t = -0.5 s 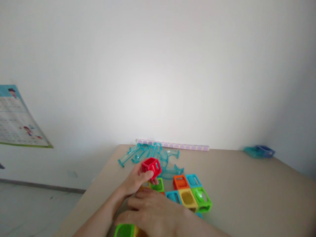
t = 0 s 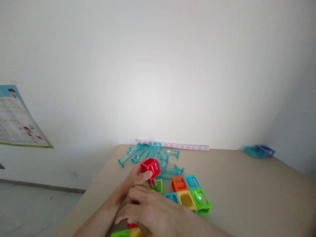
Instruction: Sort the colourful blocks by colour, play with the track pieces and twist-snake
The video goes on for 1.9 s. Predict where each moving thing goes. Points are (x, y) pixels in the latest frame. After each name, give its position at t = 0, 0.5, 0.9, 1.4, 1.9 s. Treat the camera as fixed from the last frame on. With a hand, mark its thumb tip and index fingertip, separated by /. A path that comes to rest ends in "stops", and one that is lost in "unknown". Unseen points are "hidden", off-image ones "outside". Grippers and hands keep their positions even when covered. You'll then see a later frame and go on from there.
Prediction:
red cube block: (151, 169) (147, 167) (143, 165) (144, 165) (144, 168)
red cube block: (132, 223) (145, 170) (154, 154) (156, 161) (157, 160)
left hand: (152, 172)/(157, 165) (153, 171)/(149, 163) (154, 172)/(146, 157) stops
right hand: (130, 228)/(117, 223) (152, 174)/(145, 157) (158, 158)/(155, 145) (157, 168)/(150, 152) (162, 162)/(151, 150)

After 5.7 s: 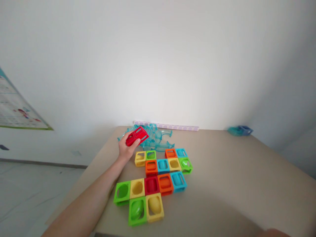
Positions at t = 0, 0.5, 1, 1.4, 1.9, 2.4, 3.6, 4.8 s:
red cube block: (132, 139) (133, 139) (134, 139) (133, 140) (137, 144) (130, 161) (134, 150) (143, 148)
red cube block: (141, 135) (142, 135) (143, 136) (143, 135) (147, 140) (127, 177) (145, 156) (156, 147)
red cube block: (152, 186) (152, 186) (152, 186) (153, 186) (154, 184) (153, 181) (164, 156) (168, 148)
joined green and yellow blocks: (130, 191) (130, 191) (130, 191) (130, 191) (133, 187) (141, 180) (133, 179) (133, 179)
left hand: (139, 139)/(135, 133) (140, 139)/(136, 133) (141, 140)/(138, 134) (138, 139)/(138, 133) (141, 143)/(143, 137) (122, 157)/(139, 163) (132, 156)/(145, 145) (150, 156)/(151, 140)

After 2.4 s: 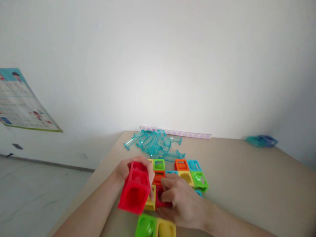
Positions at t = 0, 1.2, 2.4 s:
red cube block: (139, 174) (143, 161) (152, 158)
red cube block: (135, 194) (155, 169) (166, 158)
red cube block: (162, 197) (175, 169) (180, 159)
joined green and yellow blocks: (150, 198) (141, 196) (141, 196)
left hand: (131, 170)/(149, 177) (140, 169)/(154, 155) (160, 167)/(161, 149)
right hand: (158, 209)/(172, 209) (176, 158)/(178, 175) (171, 166)/(171, 148)

